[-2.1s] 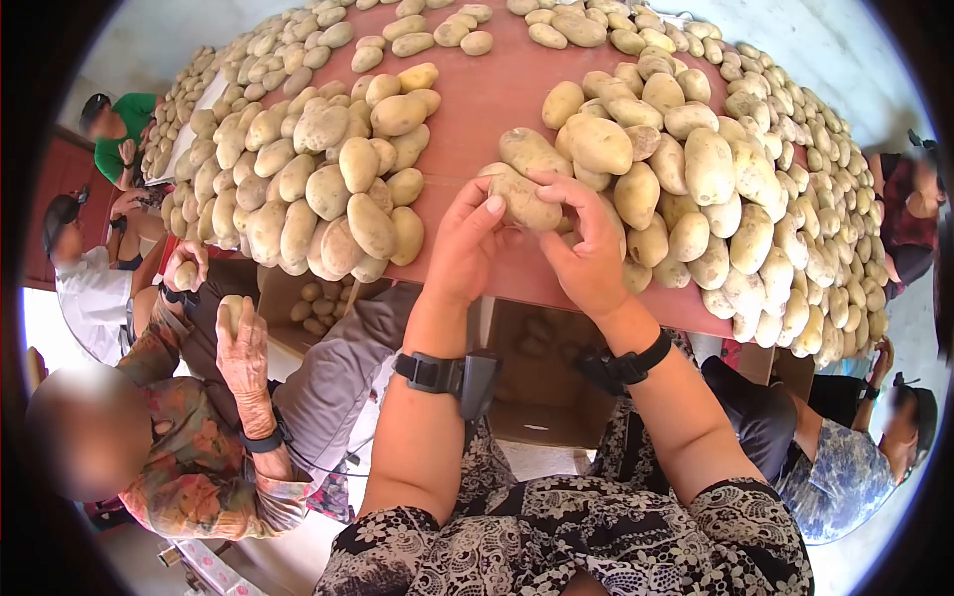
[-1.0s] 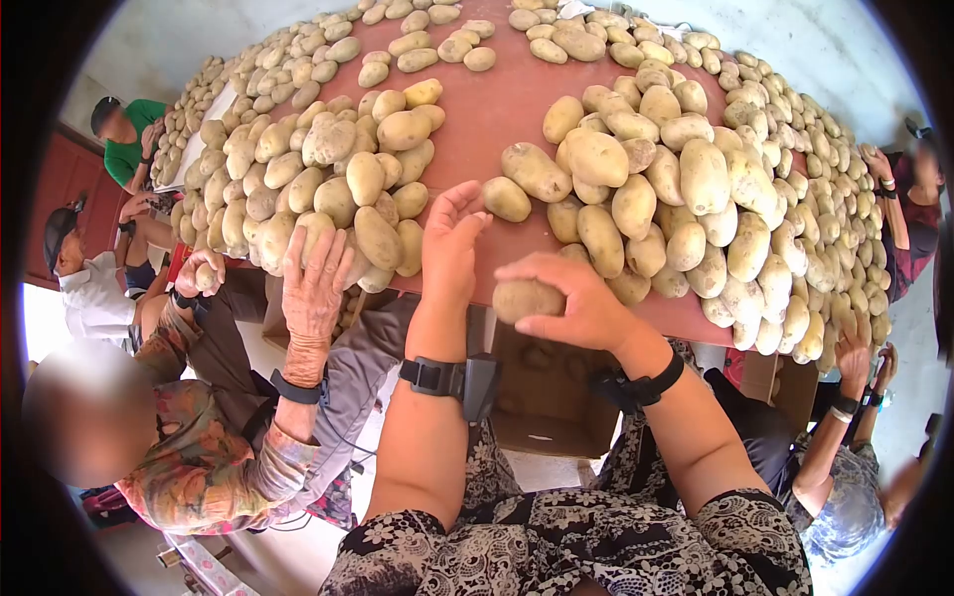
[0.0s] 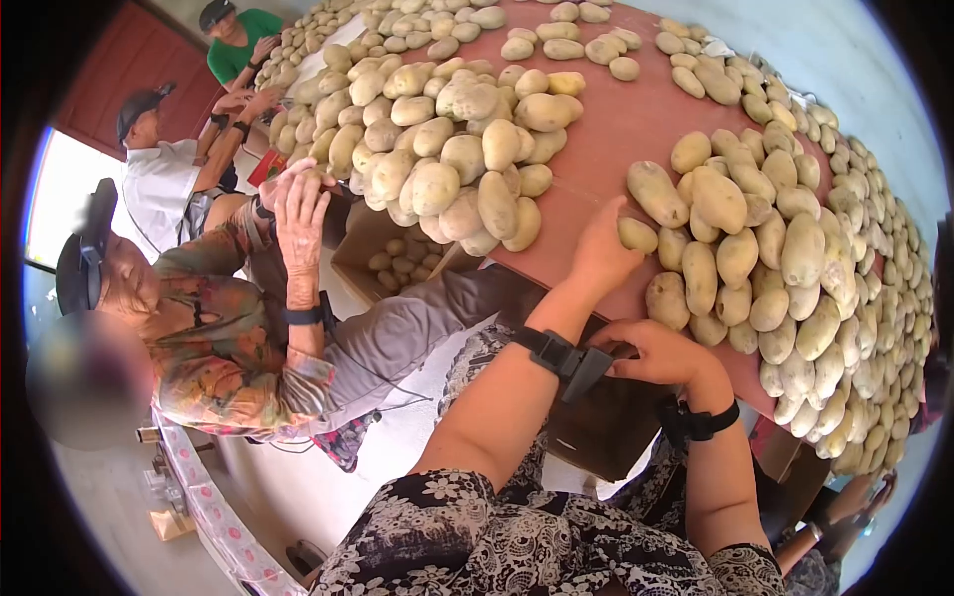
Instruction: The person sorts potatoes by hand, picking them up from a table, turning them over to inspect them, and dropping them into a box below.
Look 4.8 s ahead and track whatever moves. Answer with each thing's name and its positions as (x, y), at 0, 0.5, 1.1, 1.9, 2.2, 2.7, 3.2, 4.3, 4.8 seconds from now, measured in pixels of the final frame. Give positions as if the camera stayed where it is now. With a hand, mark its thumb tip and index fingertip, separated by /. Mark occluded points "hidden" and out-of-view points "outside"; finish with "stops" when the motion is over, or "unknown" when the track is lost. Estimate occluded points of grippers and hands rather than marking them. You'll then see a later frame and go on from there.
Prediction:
smooth oval potato: (637, 234) (635, 221) (666, 242) (686, 231) (687, 234) (633, 215) (609, 205) hidden hidden
left hand: (635, 250)/(624, 206) (645, 242)/(626, 203) (666, 277)/(657, 186) (665, 247)/(663, 200) (669, 253)/(667, 215) (601, 191)/(633, 180) (575, 180)/(607, 164) (668, 219)/(658, 191) (656, 205)/(651, 189)
right hand: (609, 375)/(591, 347) (647, 297)/(632, 281) (694, 245)/(668, 221) (681, 267)/(703, 216) (676, 261)/(709, 228) (648, 278)/(660, 251) (637, 273)/(646, 233) (607, 377)/(602, 361) (612, 375)/(598, 348)

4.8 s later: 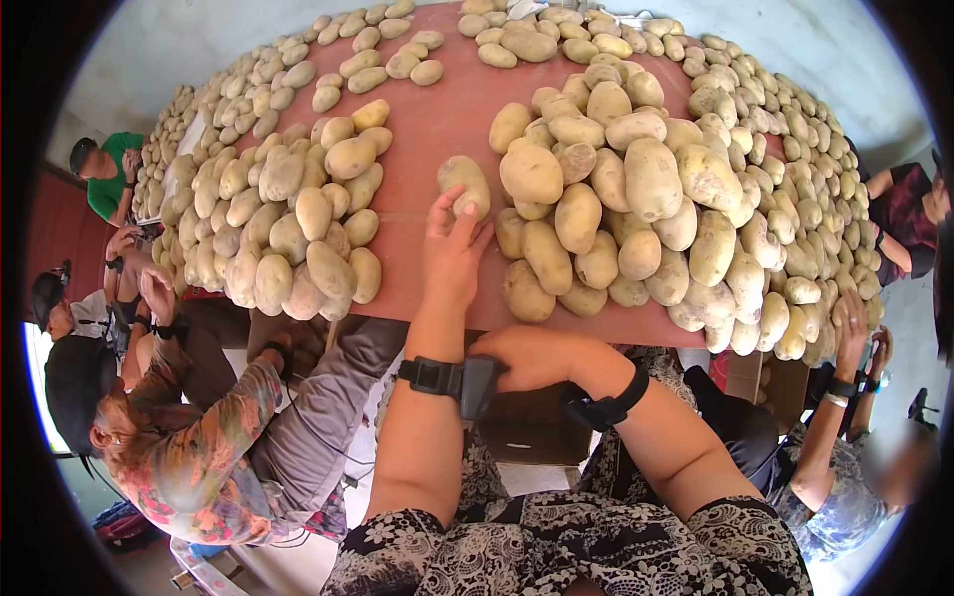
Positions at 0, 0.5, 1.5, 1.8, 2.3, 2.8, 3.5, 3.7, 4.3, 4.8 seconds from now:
long potato with a cracked end: (464, 188) (423, 186) (433, 205) (429, 214) (457, 218) (463, 220) (464, 268) (466, 274) (465, 300) (504, 410)
rounded yellow potato: (531, 174) (531, 174) (504, 180) (462, 186) (416, 174) stops
left hand: (471, 204)/(466, 189) (437, 228)/(432, 219) (448, 248)/(441, 243) (444, 246)/(437, 244) (461, 265)/(452, 267) (453, 265)/(446, 259) (460, 259)/(466, 220) (465, 265)/(473, 232) (434, 253)/(455, 241) (422, 222)/(421, 199)
right hand: (493, 385)/(471, 364) (460, 342)/(448, 324) (465, 271)/(499, 210) (463, 272)/(491, 218) (461, 275)/(485, 203) (476, 264)/(485, 212) (470, 272)/(470, 233) (473, 270)/(470, 239) (465, 292)/(462, 265) (471, 380)/(474, 374)

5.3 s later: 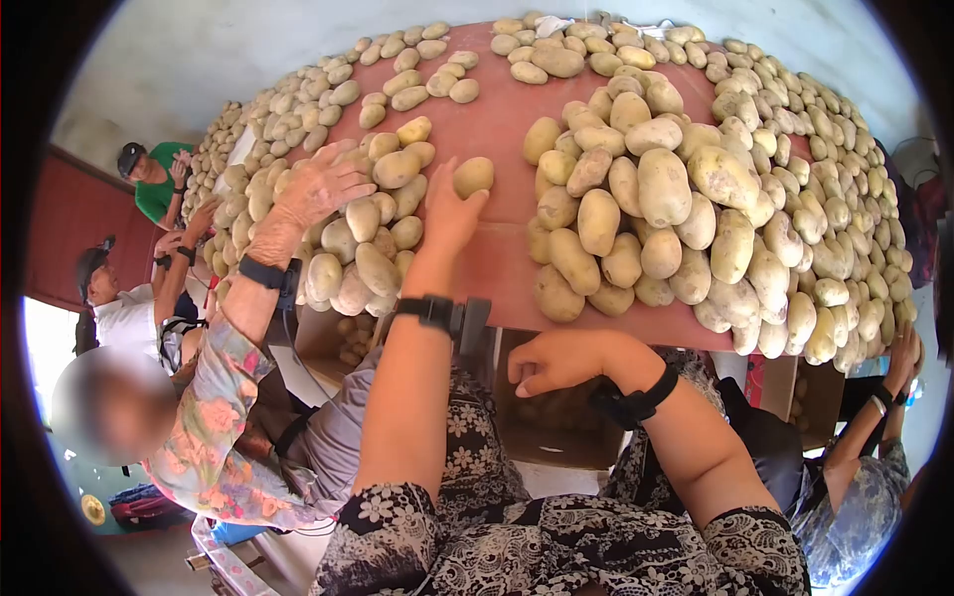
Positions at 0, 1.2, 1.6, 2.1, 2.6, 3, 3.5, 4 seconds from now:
rounded yellow potato: (474, 177) (500, 271) (486, 265) (476, 269) (556, 359) hidden hidden hidden
large pale oblong potato: (663, 188) (663, 188) (663, 188) (663, 188) (663, 188) (661, 182) (671, 176) (542, 266)
left hand: (483, 192)/(450, 157) (481, 286)/(518, 229) (490, 293)/(517, 226) (461, 288)/(501, 222) (512, 297)/(547, 265) (538, 288)/(541, 247) (533, 283)/(541, 246) (484, 252)/(546, 249)
right hand: (520, 396)/(519, 383) (528, 289)/(534, 237) (518, 275)/(526, 226) (572, 245)/(571, 214) (592, 241)/(586, 217) (642, 215)/(665, 173) (659, 197)/(692, 157) (544, 261)/(544, 230)

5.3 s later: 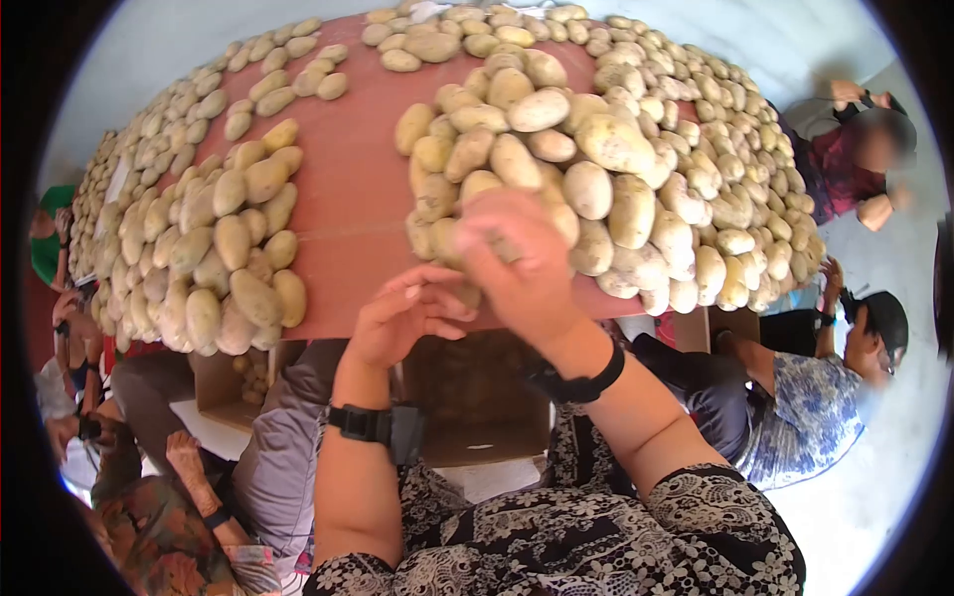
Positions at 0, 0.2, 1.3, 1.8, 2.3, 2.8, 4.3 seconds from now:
oval beige potato: (559, 222) (559, 222) (557, 230) (515, 225) (418, 255) (441, 246) (421, 256)
plump yellow potato: (481, 192) (481, 192) (481, 192) (481, 192) (481, 192) (481, 192) (466, 206)
left hand: (411, 290)/(453, 277) (423, 291)/(462, 279) (444, 297)/(475, 271) (455, 295)/(482, 271) (418, 288)/(413, 216) (412, 278)/(432, 219) (403, 282)/(404, 221)
right hand: (461, 247)/(463, 235) (498, 459)/(482, 443) (568, 241)/(564, 215) (519, 253)/(529, 206) (435, 291)/(420, 228) (475, 260)/(440, 228) (471, 231)/(475, 184)

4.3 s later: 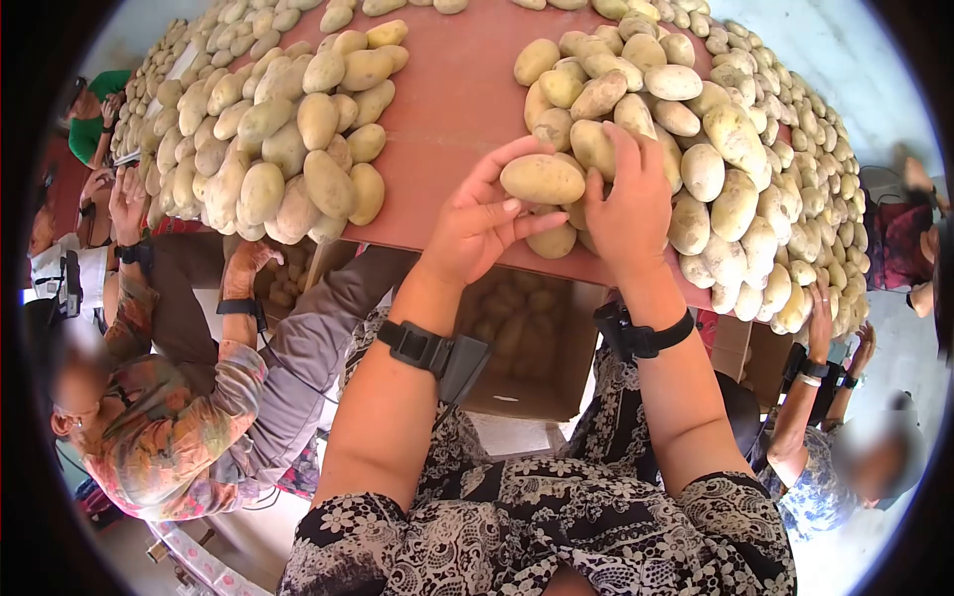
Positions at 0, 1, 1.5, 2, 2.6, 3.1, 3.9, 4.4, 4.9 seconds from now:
oval beige potato: (543, 179) (541, 215) (542, 216) (561, 265) hidden hidden hidden hidden hidden
plump yellow potato: (593, 146) (607, 140) (628, 131) (638, 142) (551, 226) (555, 228) (557, 232) (558, 237) (551, 314)
dirt-marked oblong potato: (635, 118) (635, 118) hidden hidden (622, 133) (615, 134) (619, 146) (608, 157) (588, 170)
left hand: (521, 198)/(533, 139) (521, 216)/(549, 168) (514, 202)/(553, 170) (534, 216)/(583, 233) (509, 176)/(568, 188) (502, 167)/(573, 191) (502, 167)/(575, 194) (503, 169)/(579, 202) (526, 211)/(584, 256)
right hand: (592, 172)/(612, 126) (611, 166)/(635, 121) (671, 150)/(649, 115) (676, 154)/(646, 114) (620, 164)/(638, 117) (616, 167)/(636, 104) (618, 166)/(640, 125) (598, 171)/(633, 136) unknown

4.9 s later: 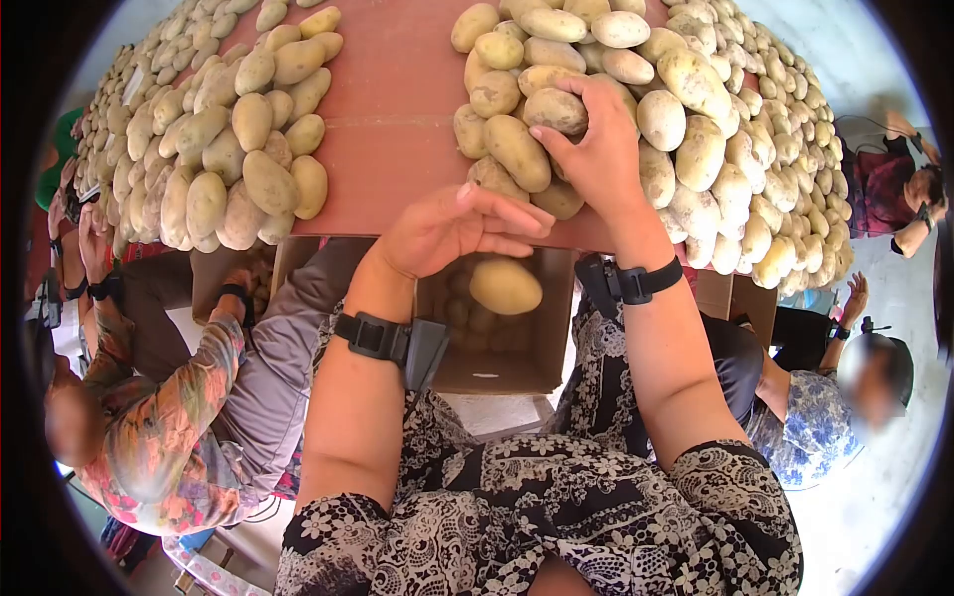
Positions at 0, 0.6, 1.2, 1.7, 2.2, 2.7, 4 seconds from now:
dirt-marked oblong potato: (537, 125) (502, 150) (467, 203) (484, 286) hidden hidden hidden
long yellow-brown potato: (517, 152) (517, 152) (517, 152) (508, 144) (544, 106) (481, 151) (465, 292)
left hand: (461, 179)/(535, 220) (429, 140)/(516, 161) (411, 137)/(501, 165) (492, 216)/(517, 250) (469, 162)/(523, 212) (415, 135)/(516, 174) (491, 256)/(513, 276)

